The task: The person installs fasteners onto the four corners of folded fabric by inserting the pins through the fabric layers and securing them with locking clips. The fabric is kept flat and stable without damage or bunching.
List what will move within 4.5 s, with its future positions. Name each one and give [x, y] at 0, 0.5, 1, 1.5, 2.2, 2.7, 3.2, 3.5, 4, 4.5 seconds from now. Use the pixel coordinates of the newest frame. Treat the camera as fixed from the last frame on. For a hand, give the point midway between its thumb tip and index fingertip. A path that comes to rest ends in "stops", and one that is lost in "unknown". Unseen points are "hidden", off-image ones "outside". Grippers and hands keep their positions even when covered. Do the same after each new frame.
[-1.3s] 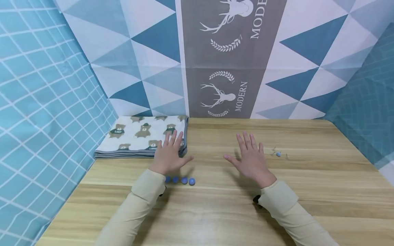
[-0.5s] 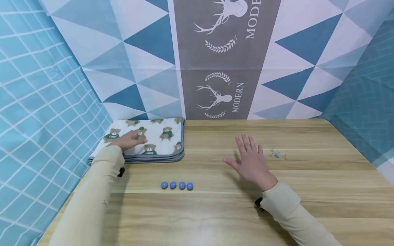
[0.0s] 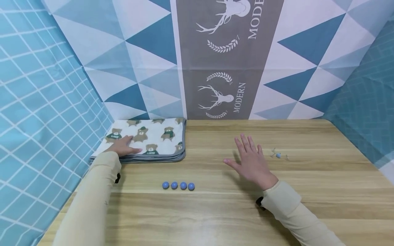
folded bear-print fabric: [143, 139] [153, 141] [180, 144] [195, 143] [201, 143] stops
left hand: [132, 143] [143, 145] [170, 147] [187, 148] [193, 148] [213, 150] [241, 157] [244, 156] [240, 157] [236, 150]

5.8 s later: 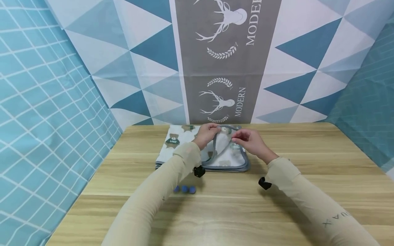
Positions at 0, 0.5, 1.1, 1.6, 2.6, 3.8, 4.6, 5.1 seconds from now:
blue round fastener cap: [192, 190] [192, 190] [192, 190] [192, 190] [192, 190] [193, 191] [216, 140] [227, 136]
left hand: [218, 127] [220, 127] [221, 131] [221, 136] [224, 146] [190, 194] [215, 142] [226, 137]

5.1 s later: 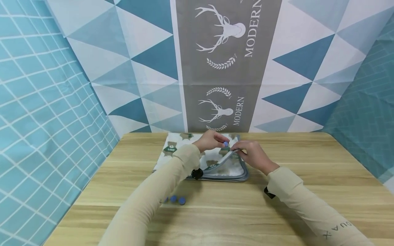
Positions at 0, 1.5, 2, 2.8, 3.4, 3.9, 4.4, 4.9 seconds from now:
left hand: [225, 144] [227, 147] [227, 147] [224, 150] [194, 124] [188, 126] [222, 153] [235, 177]
right hand: [231, 152] [230, 152] [229, 152] [229, 148] [236, 145] [238, 145] [242, 147] [248, 149]

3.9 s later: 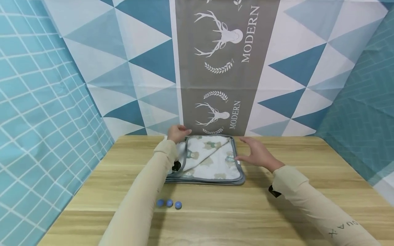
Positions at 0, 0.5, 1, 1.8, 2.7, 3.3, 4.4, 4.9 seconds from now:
small clear fastener pin: hidden hidden hidden [264, 169] [248, 162] [223, 153] [221, 150] [220, 149]
left hand: [185, 129] [219, 155] [232, 179] [229, 177] [220, 144] [216, 138] [217, 140] [218, 142]
right hand: [235, 148] [239, 150] [245, 152] [262, 170] [248, 163] [222, 155] [220, 152] [220, 151]

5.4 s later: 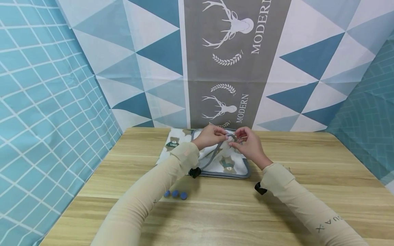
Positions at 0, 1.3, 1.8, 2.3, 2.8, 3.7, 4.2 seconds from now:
blue round fastener cap: [183, 195] [183, 195] [185, 194] [200, 152] [217, 140] [224, 142] [224, 143]
left hand: [226, 137] [192, 192] [183, 197] [199, 155] [214, 140] [222, 141] [222, 142]
right hand: [230, 139] [227, 149] [228, 151] [229, 151] [228, 149] stops

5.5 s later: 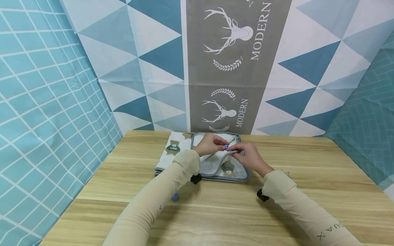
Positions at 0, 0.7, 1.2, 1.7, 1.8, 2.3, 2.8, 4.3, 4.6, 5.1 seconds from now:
left hand: [224, 147] [226, 149] [226, 147] [223, 147] [218, 141] [192, 129] [189, 140] [236, 177] [234, 165] [221, 139]
right hand: [226, 153] [226, 155] [228, 151] [229, 151] [232, 148] [239, 150] [240, 150] [275, 170] [277, 173] [271, 171]

